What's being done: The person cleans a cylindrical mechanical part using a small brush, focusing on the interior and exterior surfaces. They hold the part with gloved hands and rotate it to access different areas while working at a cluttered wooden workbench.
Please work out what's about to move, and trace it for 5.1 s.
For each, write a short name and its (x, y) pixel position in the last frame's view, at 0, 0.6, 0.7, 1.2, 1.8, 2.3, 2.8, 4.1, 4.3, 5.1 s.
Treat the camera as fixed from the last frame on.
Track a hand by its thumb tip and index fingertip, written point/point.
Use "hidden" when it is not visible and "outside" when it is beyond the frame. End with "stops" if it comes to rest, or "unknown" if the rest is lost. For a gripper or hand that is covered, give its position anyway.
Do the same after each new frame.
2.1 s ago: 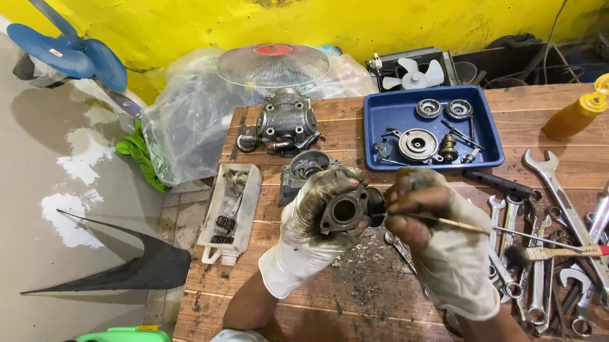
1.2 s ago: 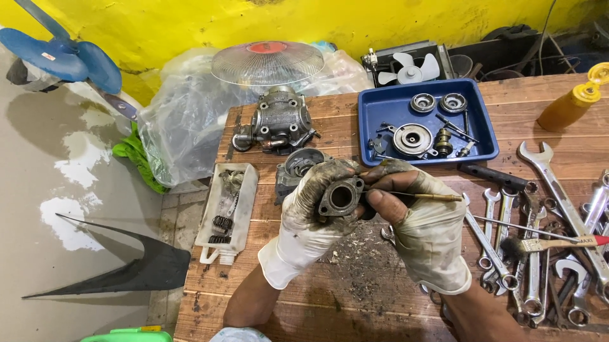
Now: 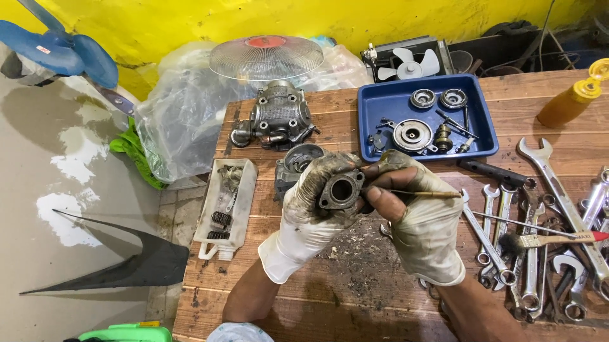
flanged metal intake pipe: (343, 191) (349, 192) (348, 191) (345, 195) (352, 197) (355, 200) (354, 198) (355, 203) (356, 206) (362, 208)
thin brush tool with tan handle: (412, 193) (417, 184) (416, 183) (414, 189) (419, 186) (422, 186) (421, 186) (423, 183) (426, 187) (431, 188)
left hand: (365, 198)/(349, 167) (368, 202)/(358, 169) (367, 203)/(357, 168) (371, 203)/(362, 168) (371, 202)/(364, 169) (374, 204)/(369, 172) (371, 207)/(365, 172) (365, 209)/(360, 171) (371, 218)/(364, 175) (374, 214)/(369, 179)
right hand: (370, 189)/(376, 186) (375, 180)/(382, 179) (374, 181)/(383, 178) (376, 181)/(386, 176) (375, 188)/(383, 183) (378, 189)/(386, 184) (390, 185)/(395, 180) (377, 194)/(385, 188) (372, 197)/(383, 191) (368, 192)/(379, 193)

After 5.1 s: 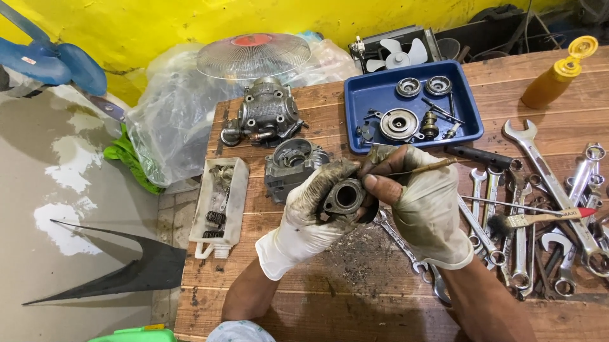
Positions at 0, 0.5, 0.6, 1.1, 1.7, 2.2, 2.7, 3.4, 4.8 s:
flanged metal intake pipe: (347, 197) (337, 189) (338, 190) (342, 195) (346, 193) (340, 191) (343, 190) (343, 193) (318, 208)
thin brush tool with tan handle: (410, 172) (399, 173) (401, 173) (404, 171) (409, 166) (404, 169) (405, 169) (401, 166) (431, 208)
left hand: (359, 202)/(353, 168) (349, 197)/(337, 151) (352, 202)/(340, 159) (357, 212)/(349, 165) (360, 200)/(351, 158) (354, 201)/(343, 156) (358, 203)/(347, 157) (356, 205)/(343, 155) (339, 217)/(322, 174)
right hand: (350, 179)/(362, 180) (361, 189)/(368, 184) (361, 187)/(368, 183) (366, 186)/(376, 184) (354, 175)/(362, 176) (359, 181)/(369, 178) (363, 176)/(376, 174) (353, 183)/(361, 181) (382, 203)/(387, 198)

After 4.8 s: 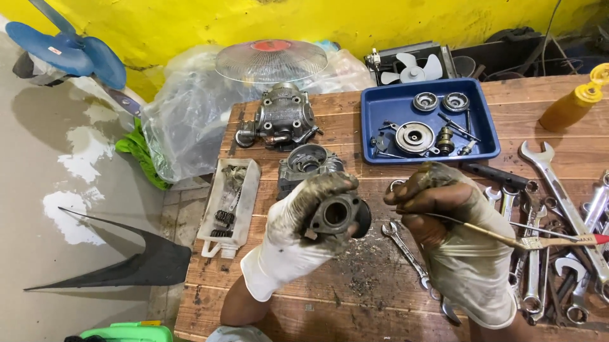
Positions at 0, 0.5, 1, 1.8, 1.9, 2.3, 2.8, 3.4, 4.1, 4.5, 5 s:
flanged metal intake pipe: (339, 215) (343, 204) (344, 199) (345, 191) (343, 190) (345, 190) (345, 188) stops
thin brush tool with tan handle: (457, 223) (444, 211) (409, 199) (408, 207) (407, 206) (409, 209) (409, 211) (409, 209) (412, 203) (413, 205) (410, 210)
left hand: (358, 226)/(345, 182) (360, 215)/(354, 180) (362, 210)/(352, 170) (365, 201)/(350, 168) (361, 202)/(349, 167) (365, 199)/(354, 167) (366, 199)/(353, 167) (369, 196)/(352, 165) (370, 193)/(358, 166) (372, 194)/(358, 167) (373, 200)/(358, 166)
right hand: (406, 215)/(411, 210) (396, 204)/(413, 197) (372, 200)/(381, 194) (374, 198)/(378, 197) (373, 199)/(376, 195) (375, 196)/(377, 198) (374, 196)/(374, 197) (376, 197)/(376, 196) (378, 191)/(378, 198) (378, 194)/(379, 198) (376, 197)/(375, 198)

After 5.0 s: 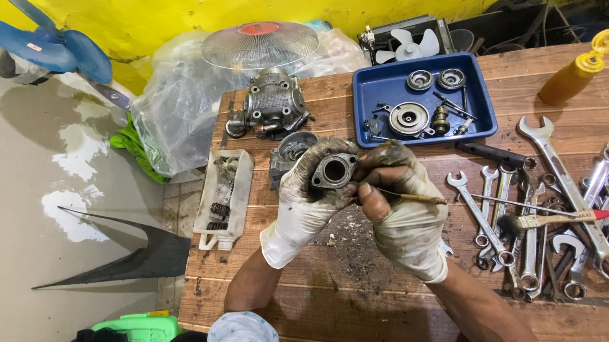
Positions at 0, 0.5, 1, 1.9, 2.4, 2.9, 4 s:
thin brush tool with tan handle: (399, 195) (396, 194) (401, 193) (409, 184) (409, 188) (410, 188) (411, 181)
right hand: (362, 184)/(363, 184) (358, 188)/(365, 180) (366, 179)/(366, 180) (369, 173)/(369, 176) stops

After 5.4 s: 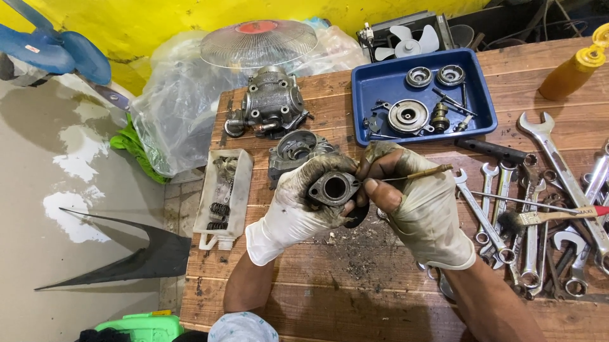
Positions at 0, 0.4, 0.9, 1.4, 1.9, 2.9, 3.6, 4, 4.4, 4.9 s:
flanged metal intake pipe: (337, 189) (338, 188) (339, 189) (340, 190) (342, 188) (342, 182) (331, 177) (333, 180) (332, 180) (330, 187)
left hand: (355, 200)/(351, 168) (356, 196)/(353, 164) (359, 198)/(355, 165) (361, 202)/(357, 169) (363, 201)/(358, 166) (362, 191)/(355, 157) (352, 180)/(341, 149) (357, 184)/(346, 153) (354, 185)/(343, 154) (351, 198)/(344, 166)
right hand: (370, 177)/(376, 173) (365, 177)/(372, 172) (372, 169)/(378, 164) (374, 169)/(380, 164) (373, 166)/(379, 162) (370, 166)/(377, 163) (357, 178)/(362, 174) (352, 173)/(356, 171) (353, 173)/(355, 173) (365, 175)/(371, 179)

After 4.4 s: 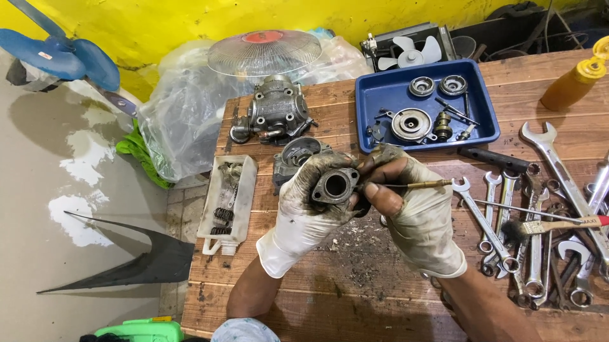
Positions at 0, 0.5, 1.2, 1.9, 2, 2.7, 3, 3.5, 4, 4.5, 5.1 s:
flanged metal intake pipe: (337, 186) (335, 193) (331, 220) (338, 206) (339, 206) (340, 203) (334, 202) (342, 202) (349, 199) (342, 191) (330, 186)
thin brush tool with tan handle: (404, 185) (416, 191) (423, 228) (414, 205) (415, 205) (414, 194) (411, 199) (413, 196) (414, 190) (416, 187) (404, 190)
left hand: (358, 191)/(348, 161) (355, 204)/(349, 172) (354, 225)/(334, 184) (361, 211)/(345, 179) (360, 209)/(345, 181) (360, 209)/(349, 179) (356, 210)/(343, 178) (362, 206)/(353, 177) (366, 197)/(359, 168) (356, 208)/(334, 156) (356, 212)/(343, 155)
right hand: (358, 179)/(360, 179) (370, 181)/(375, 185) (380, 221)/(383, 213) (376, 199)/(382, 200) (376, 196)/(382, 199) (379, 194)/(387, 191) (375, 200)/(383, 195) (373, 190)/(382, 190) (375, 190)/(381, 191) (372, 178)/(372, 180) (360, 189)/(361, 186)

